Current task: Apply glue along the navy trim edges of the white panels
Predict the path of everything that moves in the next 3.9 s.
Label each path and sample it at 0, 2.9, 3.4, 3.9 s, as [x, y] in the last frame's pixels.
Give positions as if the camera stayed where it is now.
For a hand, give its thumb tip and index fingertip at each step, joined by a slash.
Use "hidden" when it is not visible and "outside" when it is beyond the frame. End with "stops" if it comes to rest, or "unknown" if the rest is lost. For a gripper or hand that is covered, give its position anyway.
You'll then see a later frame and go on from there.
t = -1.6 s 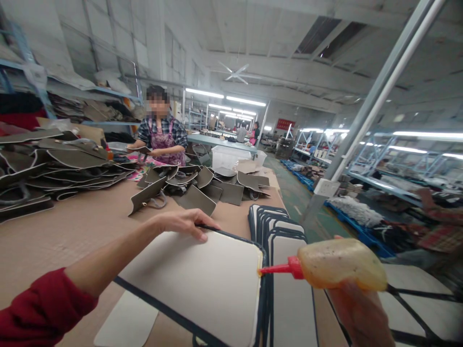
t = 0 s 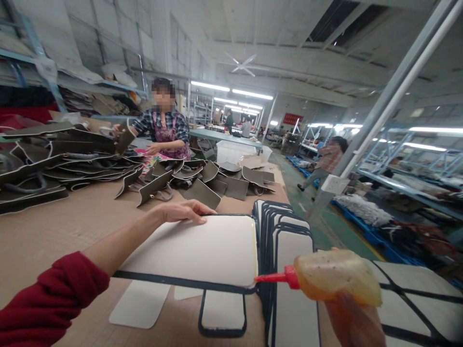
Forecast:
glue squeeze bottle with red nozzle: [331, 277] [299, 277] [291, 275] [283, 273]
white panel with navy trim: [192, 251] [225, 244] [228, 236] [224, 225]
left hand: [206, 226]/[221, 222] [229, 213]/[228, 209] [230, 207]/[228, 204] [225, 199]/[221, 195]
right hand: [338, 279]/[343, 251] [296, 280]/[316, 256] unknown

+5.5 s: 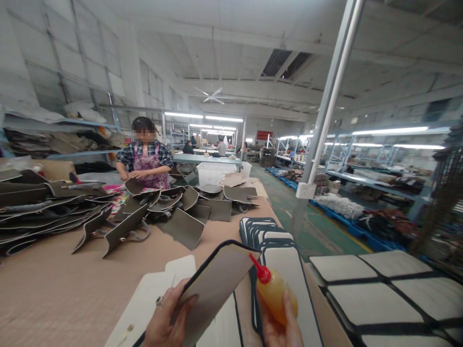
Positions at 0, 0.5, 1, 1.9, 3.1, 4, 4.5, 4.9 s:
glue squeeze bottle with red nozzle: [275, 293] [285, 285] [296, 275] [296, 252] [310, 273] [302, 293] [288, 290] [283, 288]
white panel with navy trim: [206, 294] [204, 293] [177, 319] outside [156, 342] [175, 322] [198, 288] [200, 293]
left hand: [188, 294]/[188, 281] [191, 297]/[194, 282] [181, 286]/[189, 270] [164, 313]/[184, 287] [172, 287]/[190, 270] [183, 277]/[195, 261] [187, 265]/[189, 251] [192, 281]/[194, 262]

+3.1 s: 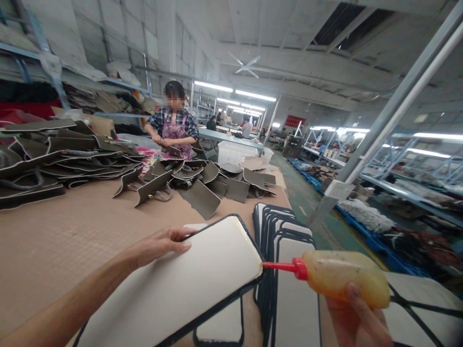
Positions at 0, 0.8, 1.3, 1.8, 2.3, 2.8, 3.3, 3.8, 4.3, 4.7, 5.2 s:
glue squeeze bottle with red nozzle: [340, 277] [321, 291] [300, 281] [297, 279] [293, 275] [315, 273] [318, 252] [311, 265] [297, 269] [290, 272] [292, 271]
white panel with navy trim: [177, 287] [193, 276] [215, 255] [216, 260] [213, 262] [231, 265] [236, 261] [228, 256] [232, 250] [234, 250] [233, 254]
left hand: [195, 248]/[209, 237] [204, 242]/[214, 231] [208, 232]/[209, 220] [210, 247]/[213, 231] [211, 255]/[221, 239] [230, 233]/[235, 225] [241, 227]/[244, 220] [233, 223]/[236, 218] [222, 228]/[219, 220] [218, 240]/[215, 229] unknown
right hand: [348, 276]/[350, 260] [328, 292]/[343, 272] [310, 278]/[299, 274] [307, 277]/[298, 274] [307, 269]/[297, 267] [321, 272]/[334, 267] [312, 261]/[329, 256] [307, 271]/[319, 264] unknown

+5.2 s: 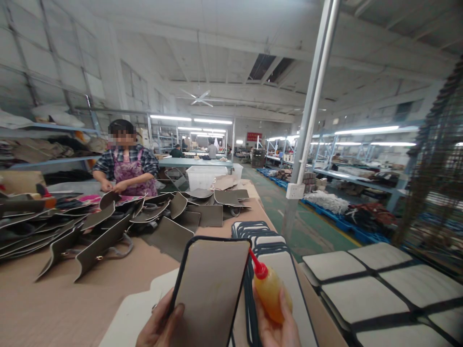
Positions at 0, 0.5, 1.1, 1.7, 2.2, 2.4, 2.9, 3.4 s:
glue squeeze bottle with red nozzle: [271, 292] [273, 290] [270, 289] [267, 289] [267, 306] [281, 271] [274, 275] [266, 307]
white panel with navy trim: [206, 300] [206, 306] [199, 309] [188, 318] [201, 310] [199, 316] [202, 317] [202, 306]
right hand: [282, 286]/[272, 283] [283, 285]/[277, 282] [279, 280]/[274, 281] [274, 285]/[270, 280] [270, 299]/[273, 293] [284, 269]/[285, 264] [275, 269]/[278, 263] [272, 295]/[274, 289]

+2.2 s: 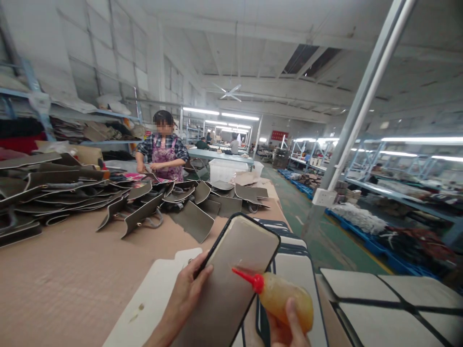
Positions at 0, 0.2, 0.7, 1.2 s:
glue squeeze bottle with red nozzle: [284, 300] [305, 271] [296, 273] [284, 300]
left hand: [213, 264]/[217, 253] [213, 265]/[218, 255] [217, 266]/[222, 255] [218, 252]/[221, 243]
right hand: [289, 294]/[290, 291] [311, 269]/[308, 266] [300, 267]/[300, 264] [293, 290]/[293, 287]

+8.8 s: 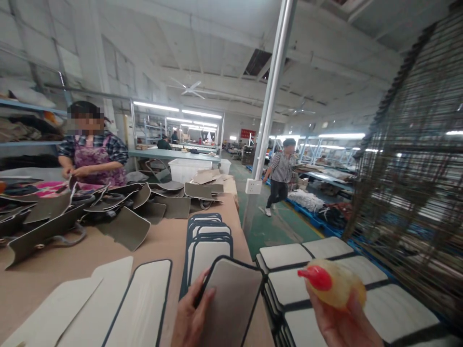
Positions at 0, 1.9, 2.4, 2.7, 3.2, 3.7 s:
glue squeeze bottle with red nozzle: [333, 284] [316, 279] [315, 277] [314, 289] [315, 301] hidden
white panel with navy trim: [226, 313] outside outside outside outside [130, 336]
left hand: [211, 288]/[208, 273] [212, 319]/[228, 302] [206, 301]/[221, 291] [202, 293]/[216, 286] [193, 280]/[207, 274] [187, 269]/[200, 262]
right hand: [350, 281]/[330, 269] [320, 284]/[310, 241] [321, 287]/[316, 247] [317, 299]/[311, 253] [311, 314]/[303, 258] unknown

